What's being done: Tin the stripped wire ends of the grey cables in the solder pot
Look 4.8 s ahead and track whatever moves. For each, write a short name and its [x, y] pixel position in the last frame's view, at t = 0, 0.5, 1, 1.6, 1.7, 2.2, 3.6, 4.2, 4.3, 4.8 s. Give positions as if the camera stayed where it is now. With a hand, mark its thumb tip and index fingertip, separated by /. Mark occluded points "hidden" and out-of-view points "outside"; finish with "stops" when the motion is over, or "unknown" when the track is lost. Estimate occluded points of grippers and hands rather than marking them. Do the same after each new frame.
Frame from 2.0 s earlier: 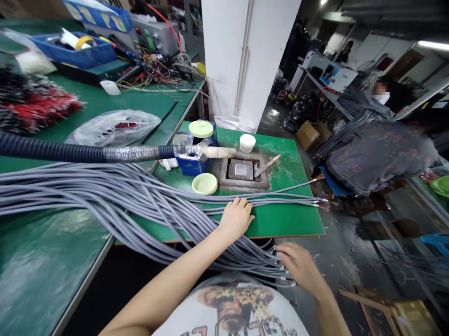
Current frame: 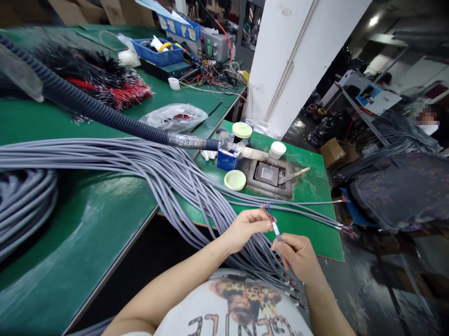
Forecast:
grey cable with stripped wire ends: [279, 238] [276, 242] [273, 243] [272, 243] [273, 244] [289, 231] [274, 235] [269, 225] [269, 225] [281, 229]
left hand: [273, 225]/[272, 225] [266, 219]/[264, 222] [263, 220]/[263, 218] [264, 220]/[263, 220] [264, 218]/[262, 220] [271, 217]/[270, 217] [250, 216]/[253, 215] stops
right hand: [276, 242]/[273, 254] [274, 245]/[279, 264] [270, 247]/[284, 264] [269, 248]/[281, 265] [270, 248]/[280, 266] [278, 229]/[272, 227] [241, 176]/[243, 181] [234, 175]/[237, 179] [235, 175]/[237, 178] [273, 169]/[273, 172]

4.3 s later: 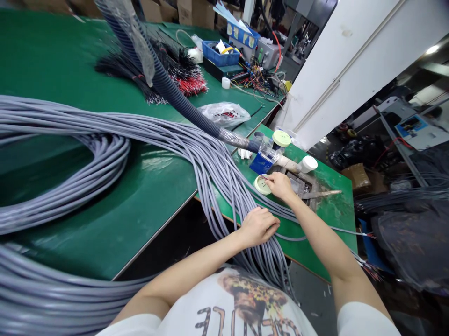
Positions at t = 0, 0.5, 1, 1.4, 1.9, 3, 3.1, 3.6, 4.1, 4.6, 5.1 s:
grey cable with stripped wire ends: [291, 239] [300, 247] [299, 247] [299, 245] [289, 236] [296, 244] [296, 244] [305, 249] [310, 259] [309, 262] [313, 265]
left hand: [278, 226]/[280, 226] [279, 227]/[280, 226] [278, 227]/[280, 225] [279, 226]/[280, 225] [279, 226]/[279, 224] [279, 226]/[280, 224] [279, 225]/[280, 224] [285, 209]/[284, 203] [288, 201]/[288, 201] [292, 212]/[302, 211] [301, 223]/[304, 226]
right hand: [266, 180]/[267, 184] [303, 184]/[301, 187] [300, 186]/[299, 187] [295, 182]/[294, 186] [268, 180]/[267, 183] [299, 185]/[298, 188] [300, 185]/[298, 188] [301, 192]/[301, 199] [295, 207]/[291, 208] [296, 222]/[292, 228] [297, 213]/[296, 208]

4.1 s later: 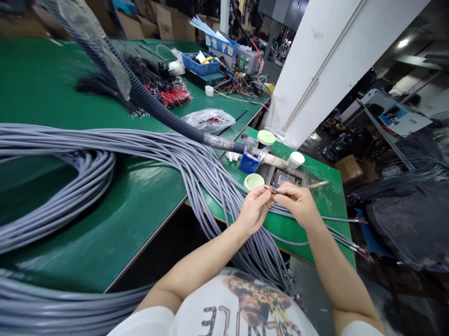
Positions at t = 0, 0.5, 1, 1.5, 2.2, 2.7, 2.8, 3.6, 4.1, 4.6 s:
grey cable with stripped wire ends: [293, 244] [294, 248] [297, 250] [294, 237] [288, 246] [288, 240] [289, 241] [279, 236] [294, 233] [287, 219]
left hand: [270, 193]/[271, 194] [276, 203]/[286, 202] [284, 213]/[289, 216] [281, 214]/[285, 218] [279, 218]/[283, 221] [276, 216]/[282, 218] [277, 217]/[284, 214] [268, 204]/[273, 206] [265, 213]/[269, 210] [265, 219]/[268, 216]
right hand: [276, 198]/[273, 200] [280, 212]/[277, 219] [279, 203]/[278, 199] [307, 186]/[303, 188] [293, 185]/[290, 192] [270, 206]/[275, 206] [269, 204]/[272, 206] [279, 223]/[268, 216] [287, 184]/[280, 181] [264, 171]/[261, 171]

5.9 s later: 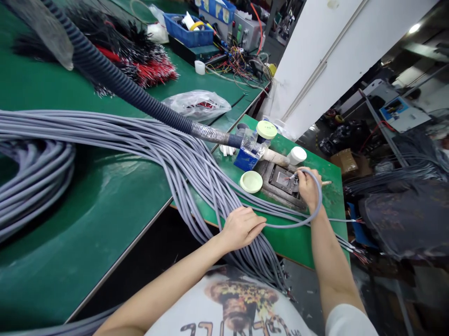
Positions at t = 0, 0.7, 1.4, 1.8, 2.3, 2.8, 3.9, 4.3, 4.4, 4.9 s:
grey cable with stripped wire ends: [292, 226] [295, 232] [272, 250] [272, 255] [306, 273] [291, 235] [290, 229] stops
left hand: [263, 226]/[266, 222] [262, 225]/[266, 221] [269, 233]/[274, 243] [270, 238]/[275, 246] [267, 229]/[270, 230] [261, 222]/[261, 220] stops
right hand: [300, 172]/[297, 171] [302, 177]/[299, 174] [282, 267]/[265, 260] [280, 270]/[265, 266] [315, 215]/[308, 209] [288, 176]/[283, 175] [304, 174]/[299, 174] [309, 179]/[304, 179] stops

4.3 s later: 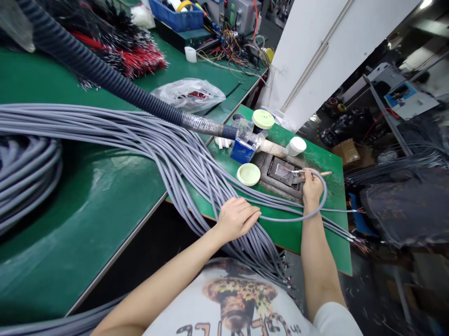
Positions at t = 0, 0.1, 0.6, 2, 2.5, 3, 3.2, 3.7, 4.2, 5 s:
grey cable with stripped wire ends: [289, 219] [289, 219] [288, 219] [300, 249] [317, 279] [294, 305] [286, 287] hidden hidden hidden
grey cable with stripped wire ends: hidden hidden hidden hidden hidden hidden [316, 223] [317, 233] [297, 261] [312, 248]
right hand: [308, 170]/[304, 170] [308, 170]/[303, 170] [306, 170]/[301, 171] [312, 191]/[307, 187] [327, 229]/[328, 220] [327, 318]/[319, 311] [298, 294]/[287, 285] [354, 251]/[339, 237] [308, 285]/[308, 292] [314, 252]/[302, 260]

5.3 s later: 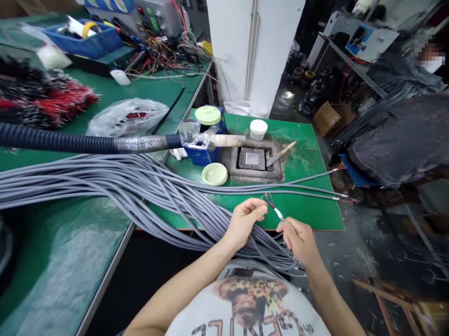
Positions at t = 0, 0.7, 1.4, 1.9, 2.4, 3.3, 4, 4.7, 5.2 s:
grey cable with stripped wire ends: [283, 220] [281, 222] [279, 224] [275, 231] [272, 234] [285, 224] [279, 210] [283, 222] [272, 221]
left hand: [267, 207]/[265, 208] [264, 205]/[263, 208] [260, 206]/[258, 204] [259, 211]/[258, 215] [258, 220]/[260, 217] [270, 216]/[267, 213] [271, 212]/[268, 213] [265, 220]/[260, 216] [253, 219]/[249, 213]
right hand: [284, 223]/[280, 235] [281, 226]/[276, 236] [280, 227]/[275, 238] [275, 234]/[272, 242] [273, 237]/[270, 246] [279, 223]/[273, 209] [275, 213]/[270, 213] [267, 214]/[269, 215] [258, 215]/[260, 215]

